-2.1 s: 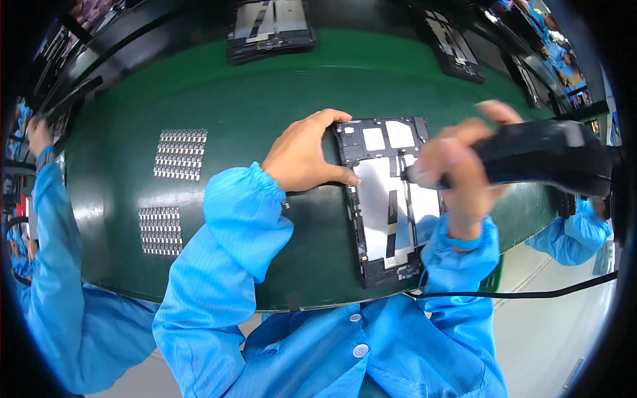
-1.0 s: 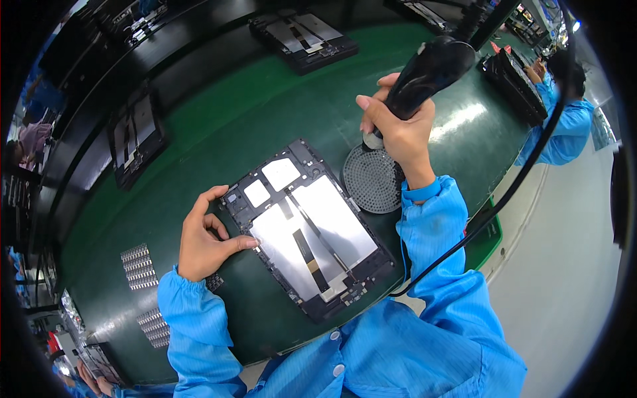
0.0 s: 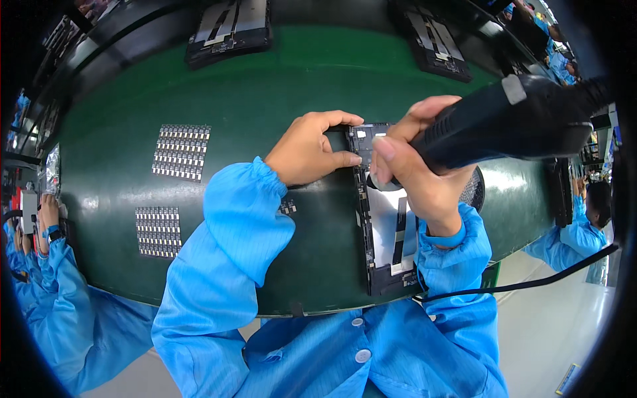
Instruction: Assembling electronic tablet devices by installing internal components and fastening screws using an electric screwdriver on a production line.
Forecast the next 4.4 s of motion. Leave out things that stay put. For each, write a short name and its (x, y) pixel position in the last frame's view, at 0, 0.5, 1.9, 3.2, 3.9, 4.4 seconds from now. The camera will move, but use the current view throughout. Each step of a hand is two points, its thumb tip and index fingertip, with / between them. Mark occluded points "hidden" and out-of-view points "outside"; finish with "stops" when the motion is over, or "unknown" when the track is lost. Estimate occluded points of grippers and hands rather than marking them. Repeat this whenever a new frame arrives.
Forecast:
black electric screwdriver: (488, 124) (479, 118) (533, 131) (481, 176) (515, 176) (549, 178)
open tablet chassis: (396, 209) (396, 209) (386, 189) (272, 2) stops
open tablet chassis: (229, 28) (229, 28) (229, 28) (181, 22) (367, 31) (431, 222)
left hand: (356, 161)/(359, 128) (353, 159)/(359, 126) (386, 276)/(393, 255) (164, 74)/(172, 42) (278, 97)/(289, 37) (392, 305)/(405, 286)
right hand: (381, 144)/(411, 103) (369, 143)/(403, 100) (461, 121)/(486, 87) (437, 176)/(457, 154) (477, 168)/(495, 149) (512, 165)/(527, 150)

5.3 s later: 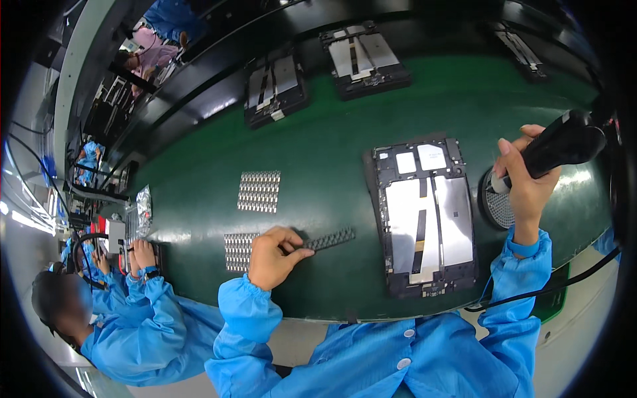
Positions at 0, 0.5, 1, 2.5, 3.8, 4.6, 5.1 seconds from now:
black electric screwdriver: (550, 151) (574, 146) (570, 144) (579, 161) (514, 107) (526, 133) (601, 136)
narrow strip of metal brackets: (329, 240) (325, 237) (411, 233) stops
left hand: (306, 252)/(298, 242) (298, 243)/(294, 238) (399, 221)/(393, 221) (436, 196)/(431, 192) (447, 188)/(440, 189) (452, 189)/(444, 192) (443, 195)/(431, 194)
right hand: (504, 144)/(519, 126) (531, 139)/(544, 127) (528, 136)/(540, 127) (522, 165)/(543, 131) (451, 141)/(464, 110) (453, 165)/(471, 129) (559, 129)/(570, 110)

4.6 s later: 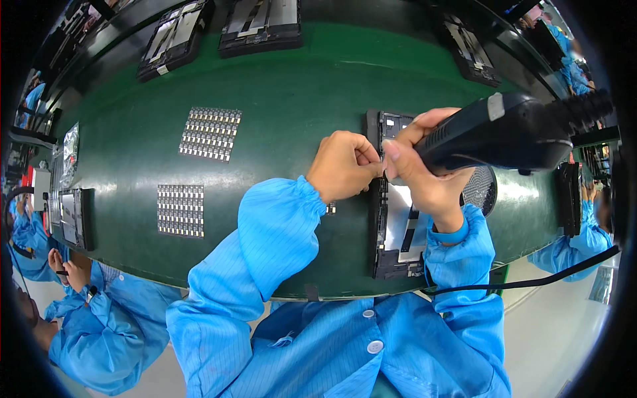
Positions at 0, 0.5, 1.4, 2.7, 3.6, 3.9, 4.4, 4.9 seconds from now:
black electric screwdriver: (483, 137) (564, 172) (536, 144) (480, 107) (544, 196) (507, 188) (481, 158) (475, 130)
open tablet chassis: (406, 197) (406, 197) (406, 197) (406, 197) (375, 154) (309, 1) (325, 6) (325, 6)
open tablet chassis: (261, 22) (261, 22) (261, 22) (261, 22) (261, 22) (261, 22) (194, 24) (200, 2)
left hand: (382, 168)/(373, 169) (371, 172)/(358, 169) (366, 169)/(353, 166) (372, 166)/(370, 163) (365, 234)/(369, 212) (288, 54)/(288, 32) (159, 75)/(172, 45) (140, 25)/outside
right hand: (388, 145)/(420, 114) (519, 147)/(536, 135) (501, 130)/(514, 127) (395, 119)/(412, 98) (470, 168)/(510, 143) (448, 178)/(479, 156) (445, 162)/(457, 149) (462, 149)/(474, 142)

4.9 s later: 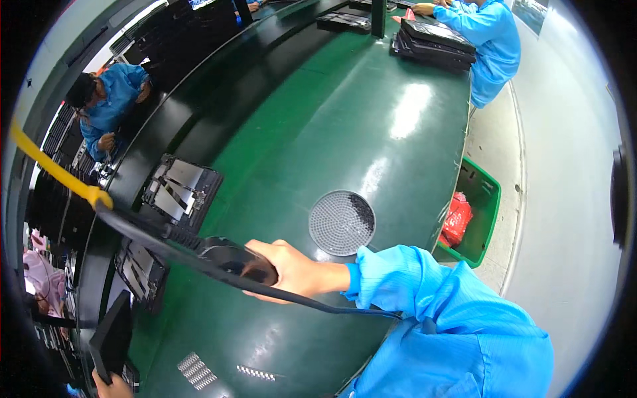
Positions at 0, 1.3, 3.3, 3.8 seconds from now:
black electric screwdriver: (237, 263) (399, 94) (402, 85) (386, 92)
open tablet chassis: (111, 336) (294, 275) (318, 226) (329, 212)
round perforated screw tray: (341, 223) (341, 223) (395, 182) (389, 166)
left hand: (111, 373)/(94, 362) (361, 314)/(322, 290) (377, 199)/(369, 187) (404, 254)/(394, 238)
right hand: (244, 292)/(247, 268) (357, 127)/(366, 109) (368, 124)/(363, 85) (359, 133)/(357, 109)

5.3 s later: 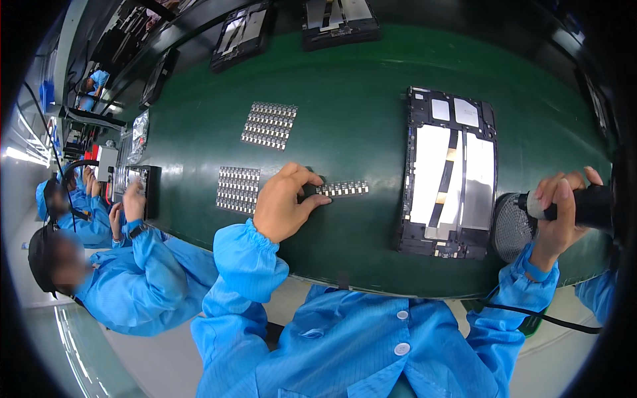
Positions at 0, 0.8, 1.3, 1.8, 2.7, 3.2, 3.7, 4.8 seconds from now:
black electric screwdriver: (577, 207) (576, 194) (518, 93) (529, 96) (491, 75) (485, 79) (502, 87) (508, 89)
left hand: (323, 203)/(318, 181) (310, 189)/(309, 185) (386, 145)/(383, 143) (410, 147)/(406, 145) (413, 146)/(409, 147) (412, 144)/(410, 146) (410, 172)/(412, 153) (405, 169)/(405, 158)
right hand: (565, 187)/(584, 159) (533, 176)/(567, 143) (433, 103)/(456, 73) (444, 97)/(464, 69) (406, 93)/(424, 72) (398, 101)/(414, 78) (404, 108)/(426, 73) (403, 106)/(433, 66)

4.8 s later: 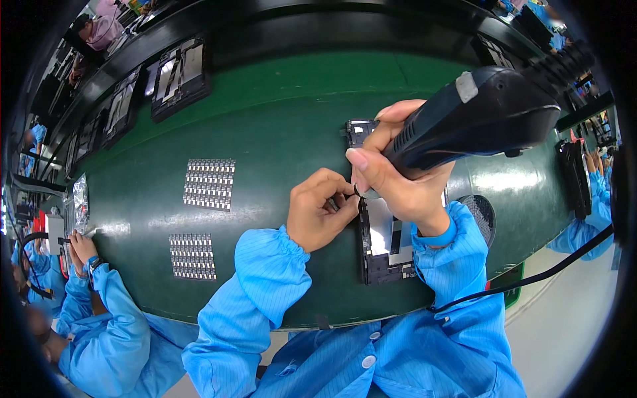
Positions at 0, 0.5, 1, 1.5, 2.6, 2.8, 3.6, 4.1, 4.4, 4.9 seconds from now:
black electric screwdriver: (463, 121) (465, 101) (433, 82) (425, 88) (475, 165) (468, 169) (441, 160) (569, 183) (562, 186) (555, 174)
open tablet chassis: (180, 77) (180, 77) (180, 77) (180, 77) (180, 77) (99, 95) hidden (408, 189) (414, 197) (416, 193)
left hand: (356, 200)/(354, 191) (360, 206)/(348, 190) (364, 222)/(346, 203) (369, 251)/(359, 230) (167, 111)/(163, 96) (147, 121)/(146, 108) (83, 156)/(77, 136) (382, 268)/(412, 236) (379, 283)/(385, 252) (395, 283)/(404, 264)
right hand: (355, 153)/(384, 108) (363, 132)/(389, 88) (347, 116)/(362, 89) (339, 133)/(356, 99) (436, 169)/(460, 126) (430, 169)/(460, 131) (382, 187)/(420, 144) (533, 172)/(547, 159) (522, 177)/(538, 165) (516, 169)/(531, 158)

